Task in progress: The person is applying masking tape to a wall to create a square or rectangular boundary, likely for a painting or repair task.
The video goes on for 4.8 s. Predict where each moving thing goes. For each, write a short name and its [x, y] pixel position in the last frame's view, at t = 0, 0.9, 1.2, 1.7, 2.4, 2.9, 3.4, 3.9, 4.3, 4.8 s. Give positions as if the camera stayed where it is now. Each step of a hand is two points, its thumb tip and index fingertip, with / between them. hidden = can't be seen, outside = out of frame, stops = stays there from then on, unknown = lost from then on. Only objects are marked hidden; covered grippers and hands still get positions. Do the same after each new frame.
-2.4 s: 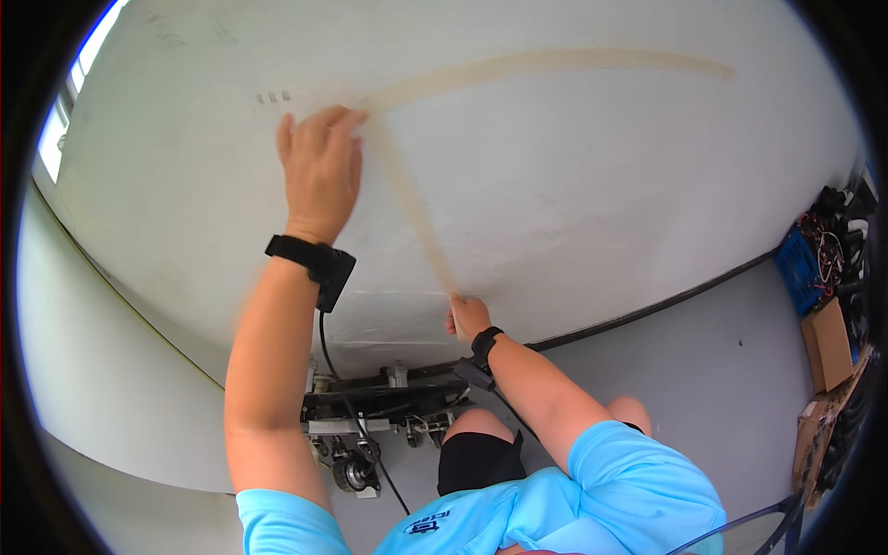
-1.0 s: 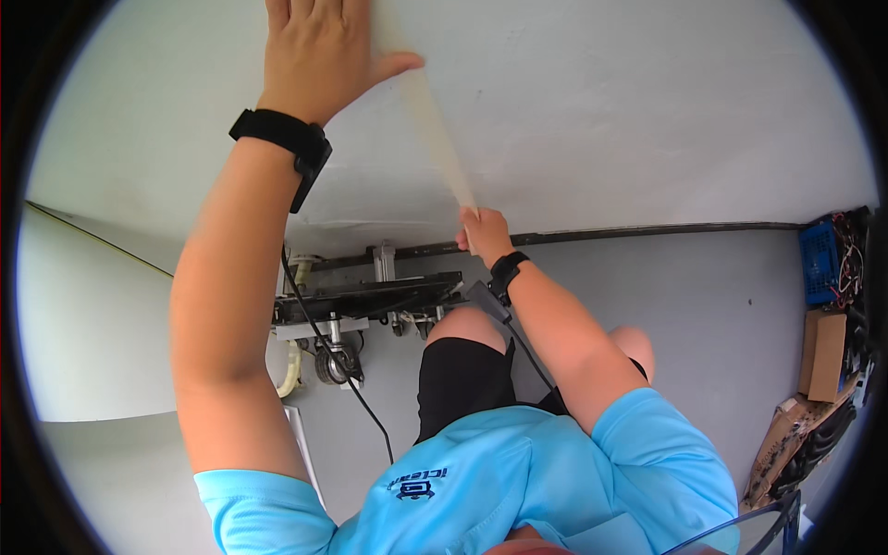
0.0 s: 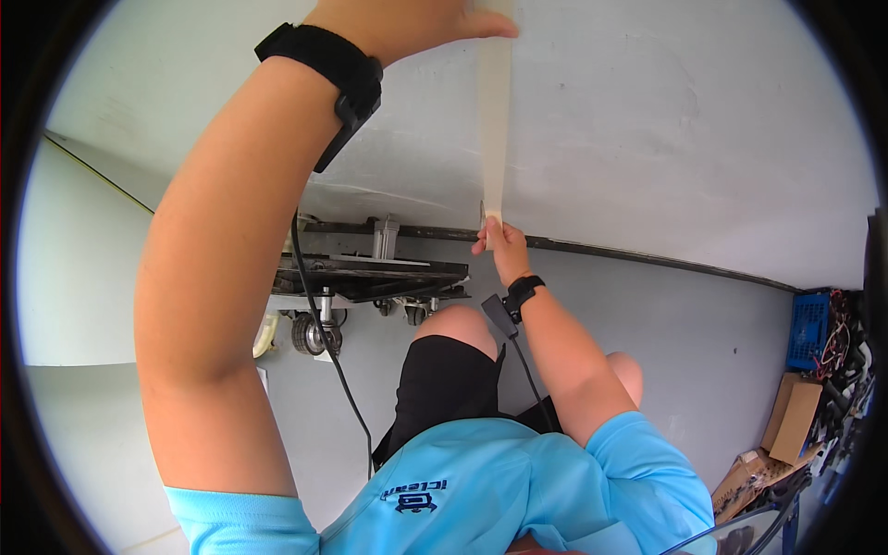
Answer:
roll of beige masking tape: [491, 228] [484, 217] [482, 213] [486, 215] [486, 215] [484, 210] [478, 208] [474, 215] [467, 213] hidden
right hand: [488, 221]/[479, 236] [487, 191]/[480, 208] [484, 189]/[477, 205] [487, 186]/[481, 202] [487, 186]/[480, 201] [480, 175]/[476, 193] [481, 182]/[475, 198] [478, 193]/[468, 206] [472, 186]/[474, 186] [480, 195]/[482, 194]

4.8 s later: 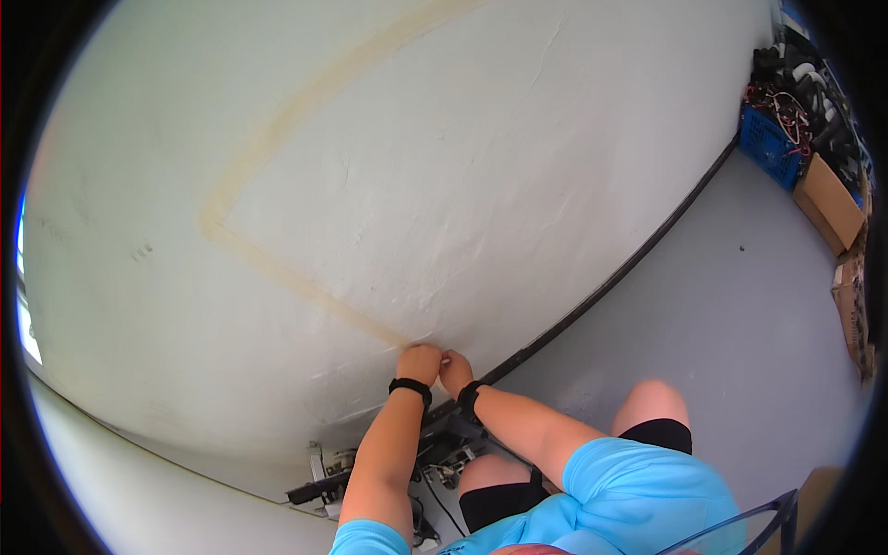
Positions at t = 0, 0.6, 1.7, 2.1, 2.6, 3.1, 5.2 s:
roll of beige masking tape: hidden hidden [528, 394] [564, 383] [551, 373] [543, 370] [580, 380]
left hand: [433, 359]/[431, 361] [426, 354]/[425, 357] [429, 356]/[431, 354] [429, 366]/[428, 362] [428, 388]/[427, 367] [431, 415]/[419, 380] [436, 350]/[435, 349]
right hand: [437, 361]/[439, 359] [428, 361]/[432, 358] [526, 371]/[527, 371] [563, 359]/[564, 358] [553, 346]/[552, 346] [542, 344]/[540, 342] [575, 343]/[572, 337]

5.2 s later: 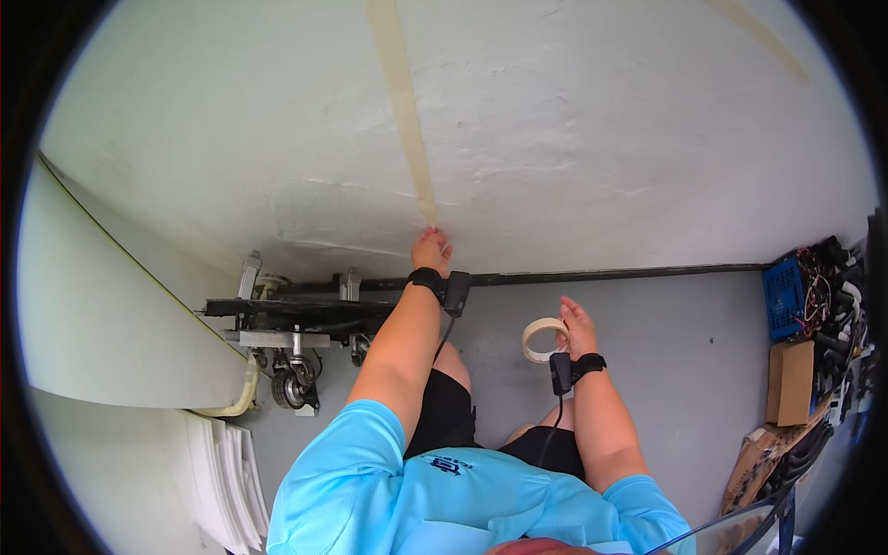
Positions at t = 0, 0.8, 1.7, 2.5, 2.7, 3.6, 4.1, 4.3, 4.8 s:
roll of beige masking tape: [545, 340] [503, 297] [457, 281] [464, 276] [480, 282] [552, 354] stops
left hand: [436, 229]/[435, 227] [437, 254]/[437, 256] [431, 251]/[434, 254] [434, 248]/[438, 252] [437, 240]/[438, 246] [430, 227]/[432, 232] [426, 220]/[426, 226] [426, 221]/[426, 227] [455, 225]/[453, 237]
right hand: [563, 306]/[561, 300] [487, 261]/[488, 254] [437, 238]/[439, 242] [443, 238]/[447, 240] [465, 245]/[470, 234] [568, 318]/[564, 319] stops

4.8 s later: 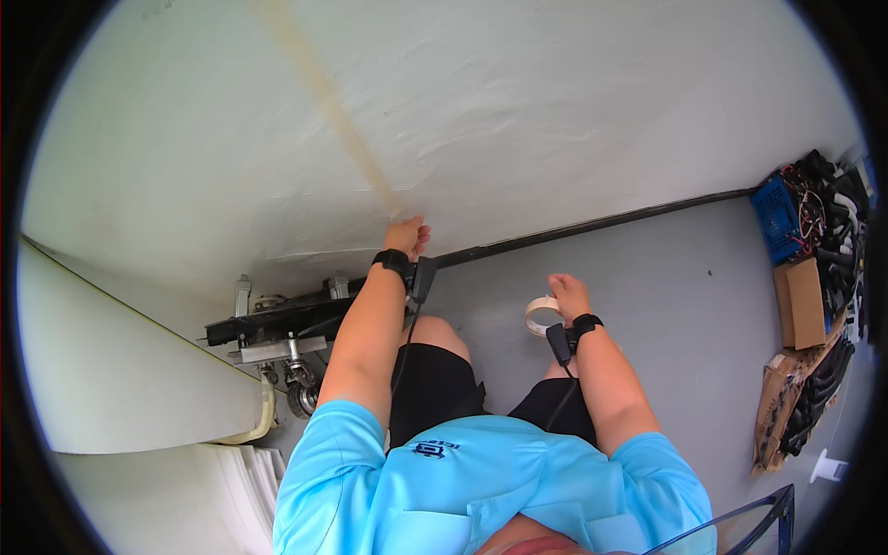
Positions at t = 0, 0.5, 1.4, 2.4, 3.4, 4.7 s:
roll of beige masking tape: [544, 315] [546, 295] [638, 184] [583, 231] [607, 202] [617, 250]
left hand: [419, 210]/[420, 221] [202, 456]/[223, 523] [589, 243]/[601, 185] [588, 260]/[581, 258] [591, 240]/[593, 235] [594, 280]/[590, 271]
right hand: [550, 278]/[549, 278] [566, 270]/[555, 268] [659, 213]/[663, 165] [633, 226]/[632, 218] [757, 247]/[754, 234] unknown

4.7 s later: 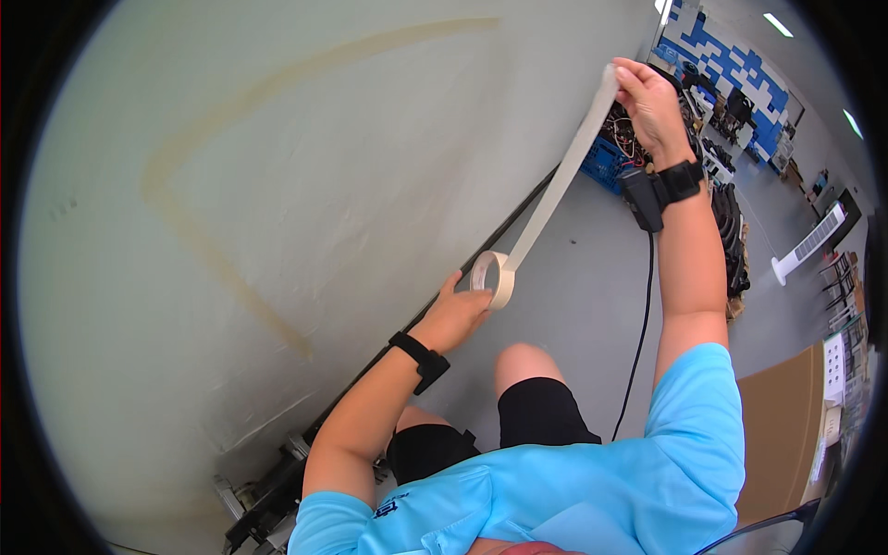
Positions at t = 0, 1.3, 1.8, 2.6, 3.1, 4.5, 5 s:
roll of beige masking tape: [491, 280] [587, 299] [648, 140] [530, 254] [527, 245] [479, 210] [471, 206]
left hand: [489, 311]/[482, 307] [601, 304]/[591, 310] [659, 143]/[649, 153] [539, 256]/[534, 251] [536, 246]/[532, 238] [482, 202]/[484, 203] [473, 195]/[475, 198]
right hand: [618, 69]/[611, 62] [643, 230]/[637, 227] [753, 93]/[748, 85] [475, 32]/[473, 16] [472, 30]/[479, 24] [461, 103]/[473, 91] [457, 147]/[470, 143]

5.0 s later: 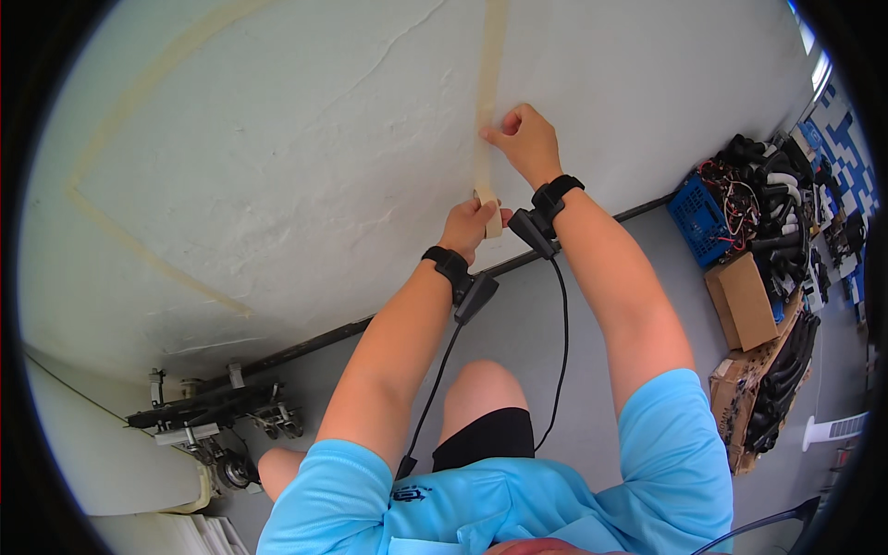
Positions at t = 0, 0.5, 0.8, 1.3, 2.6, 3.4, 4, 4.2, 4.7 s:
roll of beige masking tape: [488, 215] [501, 207] [494, 205] [495, 236] [498, 237] [492, 235] [487, 233] [481, 235] [480, 248]
left hand: [494, 203]/[500, 206] [507, 201]/[515, 203] [505, 223]/[507, 229] [497, 219]/[503, 235] [493, 205]/[507, 222] [503, 231]/[509, 210] [463, 219]/[483, 202] [458, 222]/[477, 203] [482, 218]/[482, 215]
right hand: [487, 132]/[511, 133] [493, 178]/[502, 182] [489, 177]/[502, 182] [489, 178]/[506, 181] [492, 203]/[490, 209] [507, 203]/[506, 208] [488, 227]/[490, 223] [488, 223]/[493, 220] [481, 218]/[481, 218]

